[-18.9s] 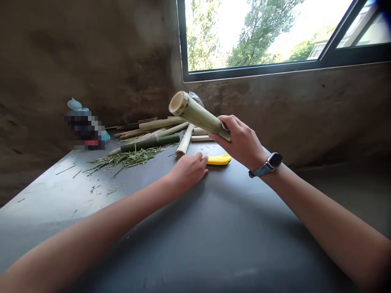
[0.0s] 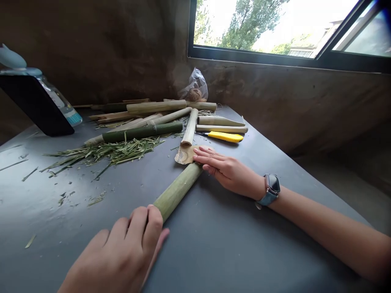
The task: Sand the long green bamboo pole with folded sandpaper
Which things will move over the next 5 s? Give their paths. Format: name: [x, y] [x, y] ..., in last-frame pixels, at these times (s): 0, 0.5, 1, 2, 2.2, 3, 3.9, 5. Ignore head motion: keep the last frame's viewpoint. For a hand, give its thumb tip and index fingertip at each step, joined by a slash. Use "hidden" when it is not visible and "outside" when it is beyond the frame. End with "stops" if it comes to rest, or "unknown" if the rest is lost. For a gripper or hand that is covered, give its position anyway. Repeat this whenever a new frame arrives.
long green bamboo pole: [175, 194] [171, 194] [169, 194] [174, 203] [176, 200] [175, 192] [175, 194] [172, 192]
folded beige sandpaper: [186, 155] [180, 158] [176, 164] [169, 179] [189, 153] [187, 151] [188, 154] [190, 151]
left hand: [154, 226]/[150, 214] [155, 220]/[151, 216] [153, 217]/[148, 215] [161, 226]/[154, 224] [160, 222]/[152, 222] [156, 224]/[148, 202] [157, 222]/[145, 229] [154, 218]/[145, 217]
right hand: [204, 167]/[189, 158] [198, 178]/[181, 169] [197, 184]/[183, 170] [189, 208]/[170, 183] [200, 176]/[183, 159] [201, 164]/[188, 149] [200, 170]/[185, 158] [199, 168]/[188, 150]

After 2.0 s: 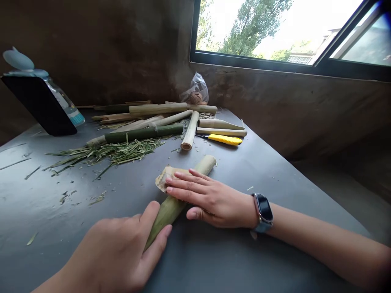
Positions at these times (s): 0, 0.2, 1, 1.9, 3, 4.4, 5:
long green bamboo pole: [173, 203] [175, 201] [175, 193] [175, 194] [172, 192] [173, 205] [176, 197]
folded beige sandpaper: [169, 180] [189, 155] [187, 153] [188, 156] [190, 153] [170, 186] [195, 155]
left hand: [161, 226]/[154, 224] [160, 221]/[152, 222] [156, 224]/[148, 202] [157, 222]/[145, 229] [154, 218]/[145, 217] [162, 224]/[164, 220] [161, 225]/[162, 212]
right hand: [188, 208]/[170, 183] [199, 178]/[183, 160] [200, 166]/[188, 151] [200, 172]/[185, 159] [199, 169]/[188, 152] [196, 193]/[178, 180] [205, 176]/[189, 162]

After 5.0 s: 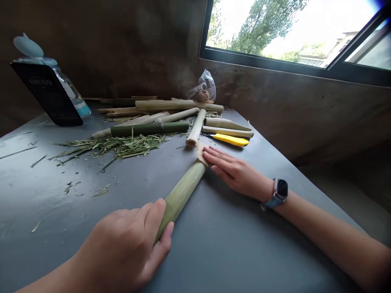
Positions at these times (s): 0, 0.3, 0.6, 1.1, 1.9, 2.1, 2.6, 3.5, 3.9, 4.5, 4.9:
long green bamboo pole: [181, 195] [179, 193] [177, 196] [181, 194] [181, 197] [180, 201] [176, 189] [174, 186] [177, 184] [174, 190] [180, 187]
folded beige sandpaper: [202, 153] [201, 151] [185, 165] [198, 152] [197, 159] [175, 184] [196, 150] [182, 165] [199, 149] [181, 170] [200, 155]
left hand: [166, 222]/[166, 209] [161, 215]/[160, 210] [163, 218]/[161, 216] [166, 219]/[163, 213] [164, 224]/[163, 206] [164, 229]/[160, 207] [157, 216]/[150, 207] [155, 205]/[149, 197] [159, 209]/[150, 198] [160, 209]/[153, 204] [162, 213]/[157, 201]
right hand: [210, 175]/[195, 160] [207, 175]/[193, 158] [203, 182]/[188, 167] [206, 170]/[193, 156] [210, 170]/[195, 160] [199, 195]/[180, 182] [210, 162]/[198, 150] [198, 184]/[183, 169] [209, 161]/[196, 150] [201, 181]/[182, 169] [209, 170]/[193, 160]

